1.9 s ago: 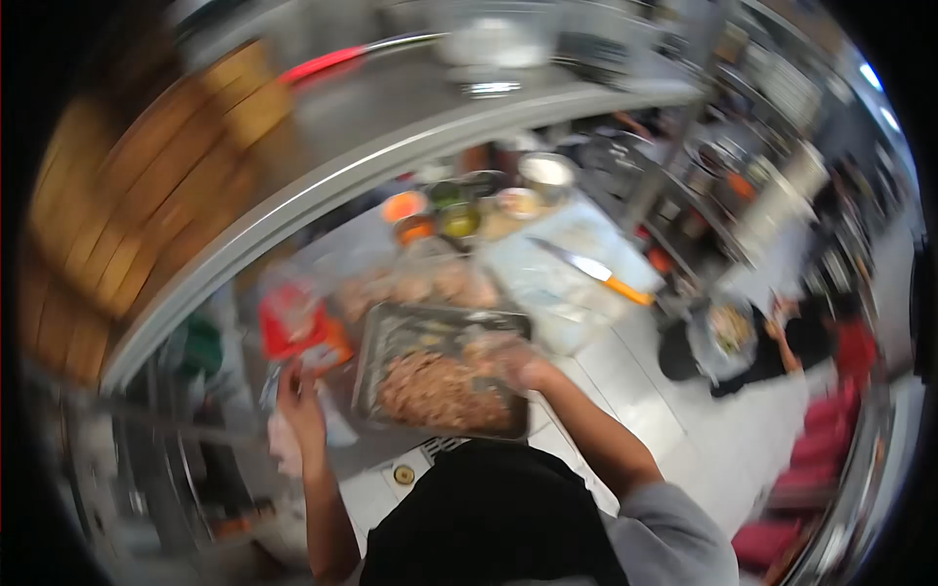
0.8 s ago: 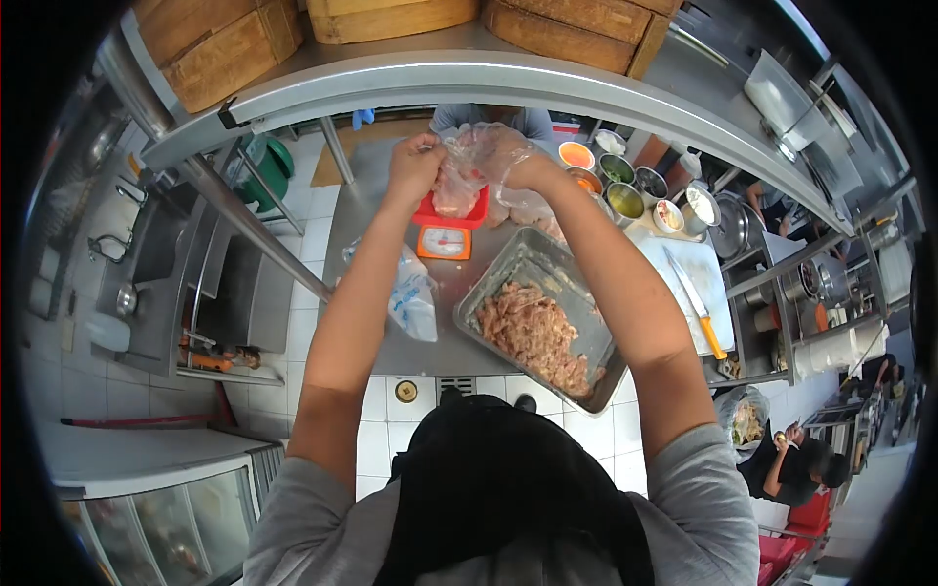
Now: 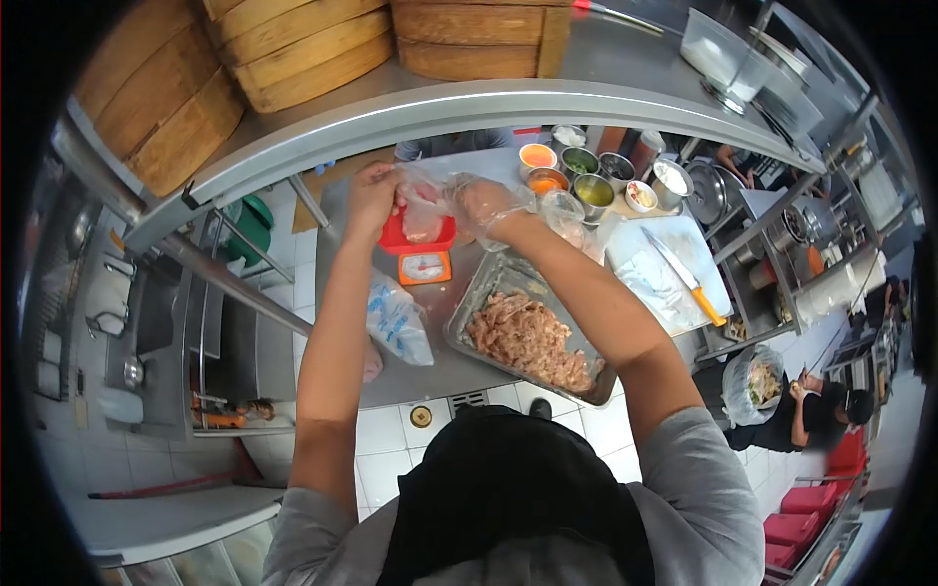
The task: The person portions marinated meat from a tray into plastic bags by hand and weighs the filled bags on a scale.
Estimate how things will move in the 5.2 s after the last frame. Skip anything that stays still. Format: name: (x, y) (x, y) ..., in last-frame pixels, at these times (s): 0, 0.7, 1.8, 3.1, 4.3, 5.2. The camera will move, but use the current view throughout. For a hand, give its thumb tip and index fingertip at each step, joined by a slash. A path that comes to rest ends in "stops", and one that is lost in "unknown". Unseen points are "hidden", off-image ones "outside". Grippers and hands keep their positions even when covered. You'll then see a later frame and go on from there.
clear plastic portion bag: (421, 205) (587, 221) (549, 227) stops
clear plastic portion bag: (645, 278) (645, 278) (636, 301) (606, 294) (446, 320) (442, 331)
left hand: (402, 170)/(403, 174) (589, 170)/(587, 172) (687, 333)/(697, 302) (622, 284)/(618, 282) (438, 295)/(435, 303) (427, 327)/(425, 324)
right hand: (460, 216)/(450, 197) (651, 188)/(651, 178) (724, 398)/(716, 400) (650, 296)/(658, 279) (553, 331)/(557, 302) (574, 307)/(562, 290)

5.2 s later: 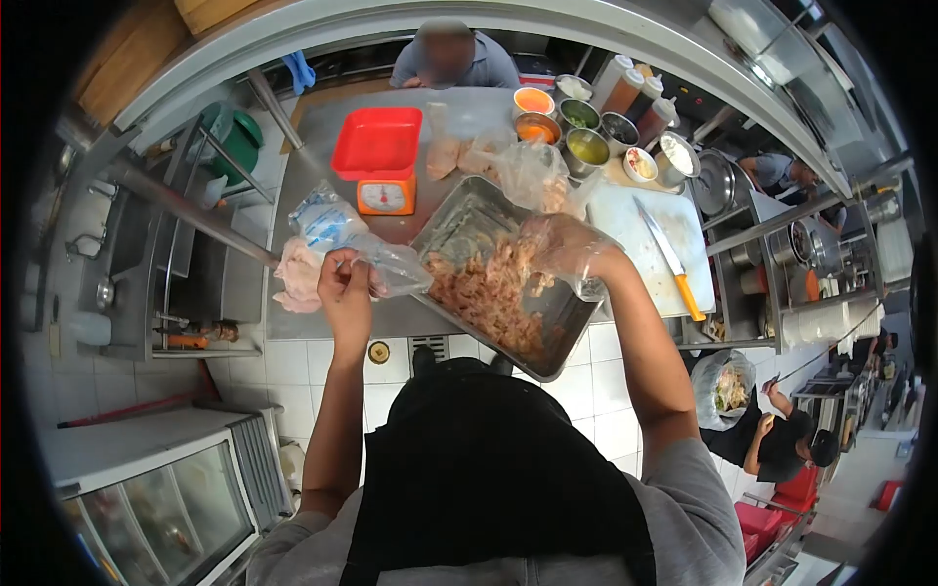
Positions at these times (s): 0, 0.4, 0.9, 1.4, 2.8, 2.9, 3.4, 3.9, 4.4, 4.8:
clear plastic portion bag: (390, 268) (413, 264) (432, 263) (438, 267) (418, 233) (423, 231) (503, 275) (486, 229) (368, 121) (362, 122)
handful of marinated meat: hidden hidden (541, 259) (546, 251) (520, 281) (518, 273) (502, 278) (448, 223) (364, 143) (364, 144)
left hand: (361, 261)/(359, 257) (381, 254)/(380, 250) (406, 245)/(407, 241) (411, 254)/(411, 250) (502, 245)/(504, 239) (503, 250)/(505, 244) (486, 243)/(487, 240) (475, 191)/(478, 188) (332, 36)/(348, 50) (335, 65)/(342, 70)
right hand: (530, 264)/(521, 242) (511, 278)/(512, 252) (541, 243)/(529, 234) (577, 231)/(547, 217) (533, 249)/(506, 251) (545, 244)/(519, 244) (497, 261)/(489, 264) (528, 230)/(513, 217) (427, 70)/(425, 59) (402, 84)/(405, 82)

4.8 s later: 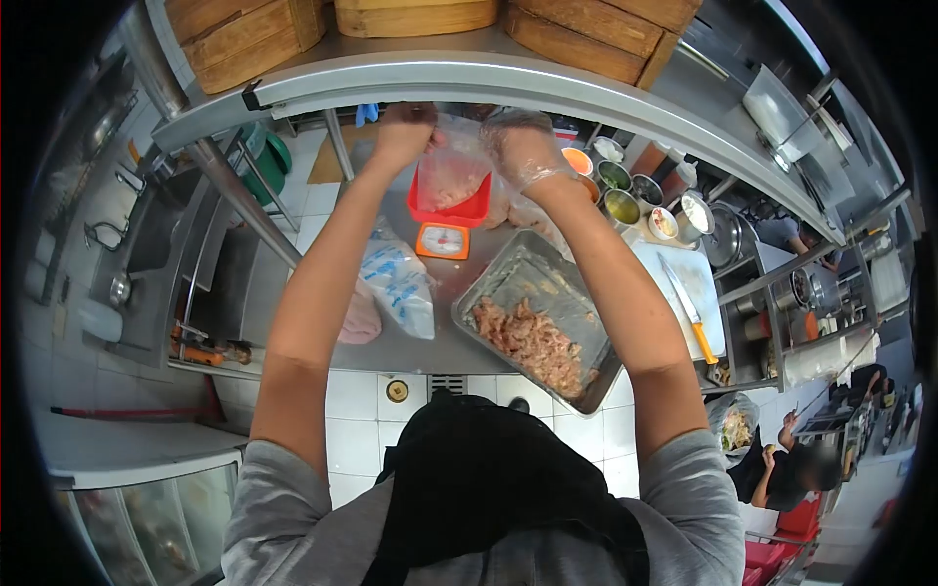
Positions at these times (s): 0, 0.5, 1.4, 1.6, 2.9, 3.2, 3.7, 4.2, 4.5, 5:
clear plastic portion bag: (453, 168) (463, 178) (460, 199) (445, 191) (462, 191) (458, 186) (527, 178) (526, 209) stops
left hand: (434, 109)/(437, 114) (441, 136)/(441, 135) (464, 167)/(468, 162) (437, 158)/(443, 155) (447, 213)/(452, 152) (468, 188)/(467, 187) (587, 116)/(580, 111) (557, 253)/(557, 239) (410, 283)/(391, 266) (421, 317)/(413, 312)
right hand: (496, 140)/(497, 138) (510, 149)/(511, 130) (439, 198)/(442, 193) (441, 202)/(448, 199) (612, 231)/(609, 212) (567, 342)/(569, 330) (617, 370)/(618, 360) (625, 371)/(623, 362) (599, 349)/(601, 337) (568, 354)/(565, 330)

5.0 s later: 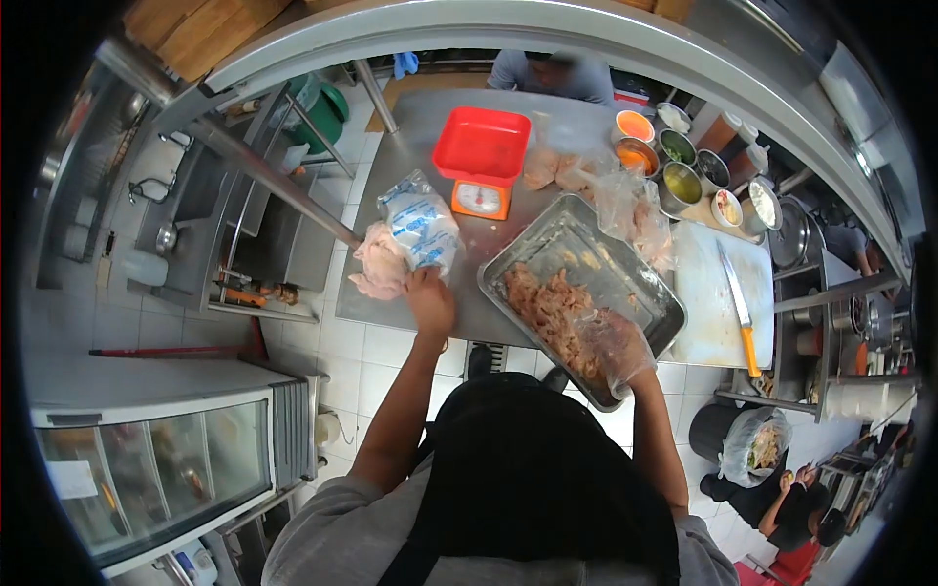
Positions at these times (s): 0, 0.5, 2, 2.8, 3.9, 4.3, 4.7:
clear plastic portion bag: hidden hidden hidden (463, 248) (611, 288) (610, 286) (598, 284)
left hand: (446, 278)/(438, 272) (437, 293)/(429, 291) (399, 284)/(402, 286) (435, 255)/(434, 252) (580, 271)/(580, 278) (606, 287)/(591, 296) (572, 270)/(556, 272)
right hand: (594, 341)/(596, 313) (452, 340)/(450, 326) (439, 290)/(442, 285) (486, 266)/(489, 249) (679, 310)/(670, 300) (636, 311)/(639, 296) (618, 295)/(622, 286)

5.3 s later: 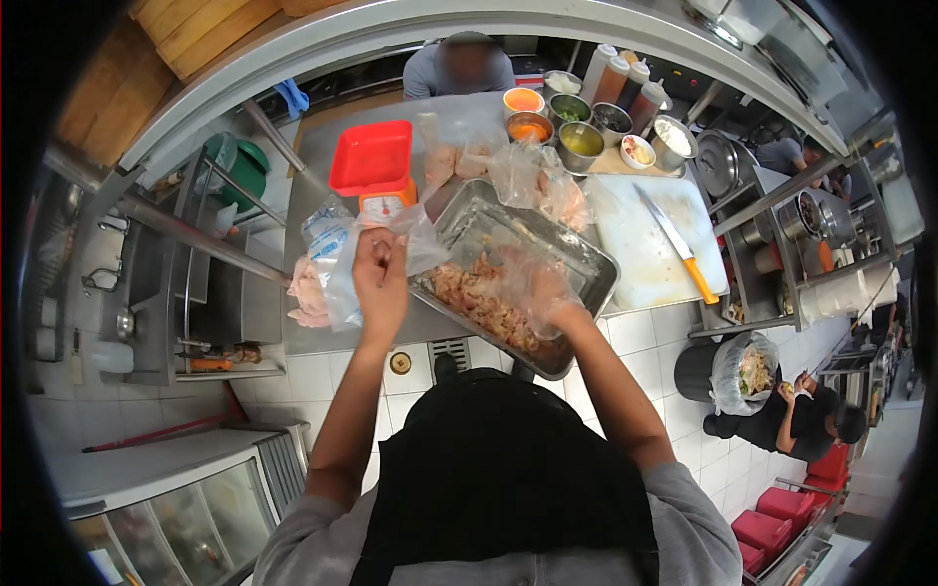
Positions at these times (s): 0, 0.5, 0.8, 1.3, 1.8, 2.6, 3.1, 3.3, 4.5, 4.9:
clear plastic portion bag: (415, 242) (436, 292) (434, 293) (436, 292) (438, 295) (437, 294) (409, 251) (437, 251) (491, 260) (491, 268)
handful of marinated meat: hidden hidden hidden hidden hidden (513, 296) (564, 252) (524, 270) (502, 270) (488, 285)
left hand: (409, 247)/(405, 244) (457, 326)/(452, 311) (458, 327)/(451, 311) (459, 328)/(452, 314) (462, 328)/(454, 313) (464, 327)/(452, 314) (423, 283)/(423, 271) (435, 253)/(431, 256) (475, 227)/(481, 224) (462, 240)/(461, 238)
right hand: (498, 288)/(500, 253) (502, 294)/(500, 280) (521, 299)/(520, 278) (523, 291)/(510, 269) (548, 304)/(543, 283) (518, 302)/(505, 281) (593, 223)/(556, 219) (549, 247)/(518, 245) (501, 248)/(487, 249) (483, 235)/(472, 244)

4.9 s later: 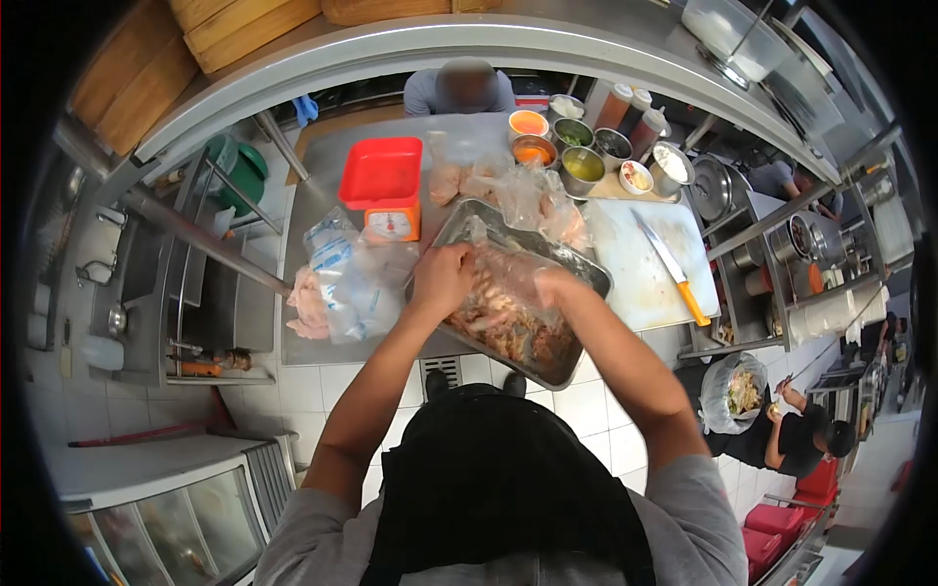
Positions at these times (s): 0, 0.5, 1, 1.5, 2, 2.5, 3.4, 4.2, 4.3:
clear plastic portion bag: (495, 289) (504, 274) (409, 174) (370, 147) (374, 146) (377, 165) (366, 156) (391, 169) (392, 170)
handful of marinated meat: (491, 305) (462, 268) (419, 213) (377, 178) (374, 172) (376, 178) hidden hidden hidden
left hand: (469, 260)/(468, 257) (483, 243)/(483, 241) (374, 127)/(381, 123) (345, 95)/(345, 98) (355, 103)/(355, 107) (370, 128)/(361, 130) (337, 128)/(340, 133) (399, 129)/(390, 128) (402, 127)/(394, 126)
right hand: (488, 255)/(477, 264) (521, 253)/(507, 238) (535, 330)/(534, 295) (519, 341)/(525, 319) (536, 344)/(536, 335) (561, 270)/(552, 251) (360, 145)/(360, 135) (513, 321)/(508, 289) (512, 319)/(509, 297)

